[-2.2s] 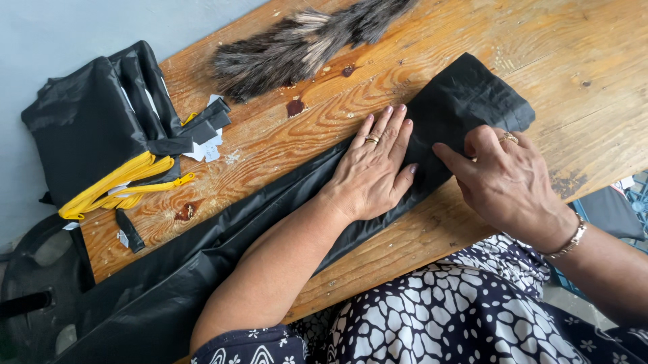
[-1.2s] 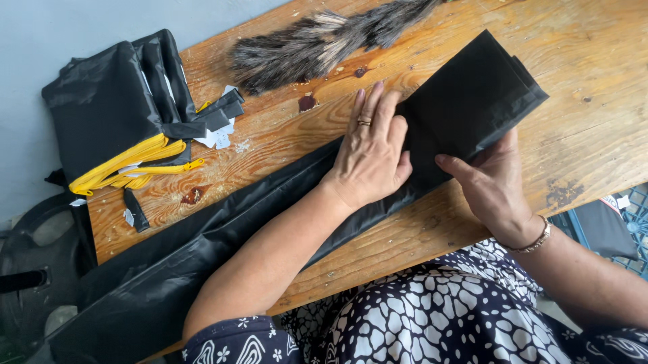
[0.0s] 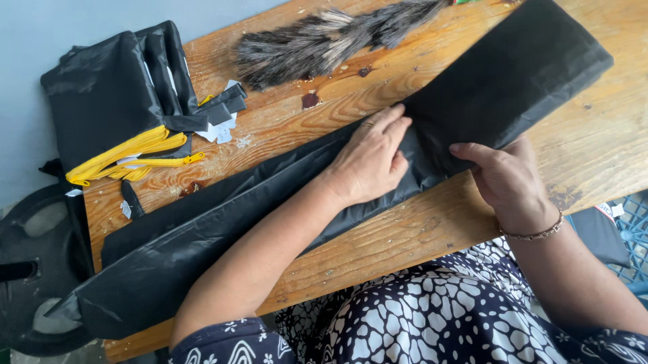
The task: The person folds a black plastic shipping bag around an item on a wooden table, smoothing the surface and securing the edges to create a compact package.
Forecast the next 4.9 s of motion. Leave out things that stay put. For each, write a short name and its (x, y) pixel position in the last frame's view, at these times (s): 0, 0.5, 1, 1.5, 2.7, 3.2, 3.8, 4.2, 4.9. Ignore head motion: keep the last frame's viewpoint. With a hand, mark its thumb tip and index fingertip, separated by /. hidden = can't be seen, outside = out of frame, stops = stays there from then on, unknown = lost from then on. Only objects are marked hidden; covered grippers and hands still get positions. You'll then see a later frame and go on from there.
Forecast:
long folded black plastic sheet: (322, 170) (364, 181) (376, 189) (315, 216) (297, 225) (297, 219) (273, 196) (277, 208) (285, 200)
left hand: (400, 153)/(409, 117) (366, 128)/(358, 127) (364, 135)/(414, 114) (365, 118)/(369, 112) (352, 135)/(344, 142) (353, 138)/(351, 125) (384, 234)/(394, 153) (374, 219)/(392, 139) (393, 181)/(390, 179)
right hand: (450, 148)/(461, 112) (461, 139)/(474, 124) (456, 150)/(476, 120) (433, 177)/(400, 148) (385, 210)/(370, 184) (372, 214)/(352, 192) (379, 210)/(369, 181) (420, 202)/(408, 155) (460, 178)/(437, 150)

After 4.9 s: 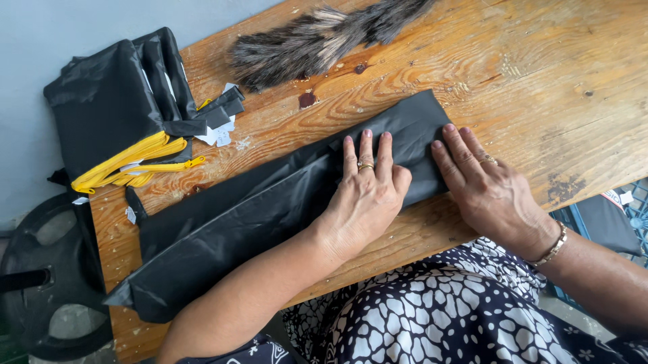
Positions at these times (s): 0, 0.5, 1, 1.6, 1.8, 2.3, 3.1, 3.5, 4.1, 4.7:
long folded black plastic sheet: (286, 200) (284, 200) (279, 195) (296, 215) (300, 216) (297, 210) (293, 216) (293, 213) stops
left hand: (391, 178)/(389, 176) (377, 183)/(382, 163) (384, 217)/(355, 139) (320, 153)/(305, 152) (321, 148)/(309, 144) (316, 135)/(317, 147) (348, 146)/(322, 160) (345, 144)/(315, 164) (340, 142)/(351, 135) (341, 160)/(348, 135)
right hand: (459, 172)/(434, 145) (414, 167)/(398, 112) (381, 161)/(370, 113) (381, 186)/(377, 104) (380, 229)/(361, 129) (380, 207)/(368, 119) (382, 204)/(366, 135) (390, 176)/(382, 132) (402, 146)/(400, 113) (384, 133)/(373, 89)

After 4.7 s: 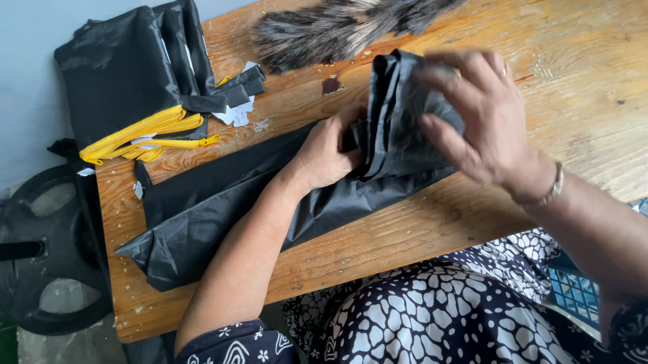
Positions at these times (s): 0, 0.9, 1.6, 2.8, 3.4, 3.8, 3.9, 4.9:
long folded black plastic sheet: (319, 197) (315, 191) (315, 188) (330, 182) (337, 179) (341, 182) (343, 183) (338, 188)
left hand: (366, 150)/(377, 124) (366, 148)/(378, 123) (351, 133)/(367, 117) (328, 144)/(318, 140) (337, 126)/(324, 128) (338, 133)/(333, 123) (338, 133)/(334, 123) (363, 133)/(342, 137)
right hand: (427, 123)/(415, 76) (394, 100)/(394, 107) (357, 121)/(383, 107) (361, 116)/(392, 102) (403, 97)/(394, 91) (372, 131)/(385, 75) (370, 142)/(382, 73) (349, 163)/(353, 84)

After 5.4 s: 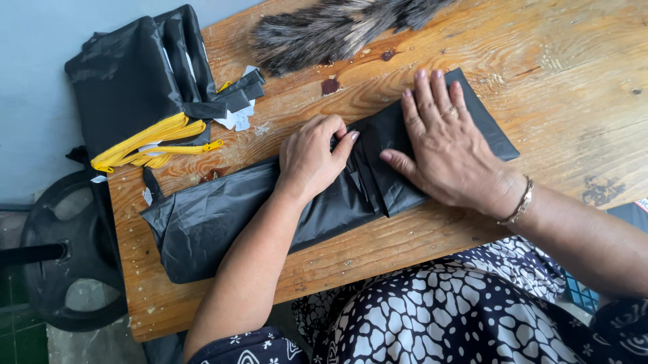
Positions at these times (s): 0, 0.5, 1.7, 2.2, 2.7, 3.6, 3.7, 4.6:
long folded black plastic sheet: (334, 190) (337, 187) (419, 152) (421, 144) (418, 137) (421, 134) (429, 130) (461, 120)
left hand: (354, 133)/(339, 140) (360, 131)/(338, 125) (379, 116)/(377, 106) (361, 111)/(365, 111) (433, 164)/(403, 115) (308, 139)/(302, 113) (320, 139)/(309, 114) (460, 173)/(438, 115)
right hand: (382, 154)/(404, 87) (355, 197)/(375, 122) (424, 174)/(413, 127) (420, 165)/(421, 113) (420, 166)/(423, 112) (424, 162)/(425, 109) (434, 157)/(432, 102) (426, 155)/(456, 90)

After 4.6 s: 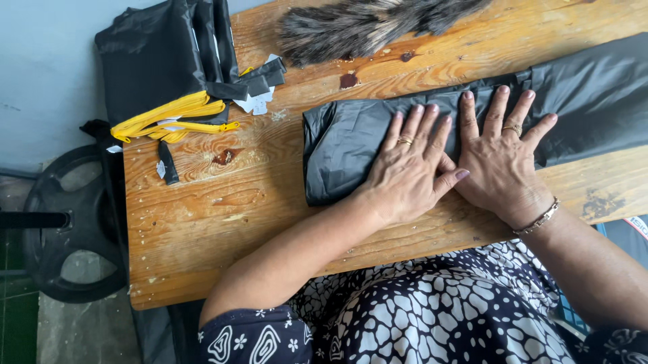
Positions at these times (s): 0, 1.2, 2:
left hand: (466, 171)/(449, 115) (459, 157)/(442, 105) (368, 118)/(353, 88)

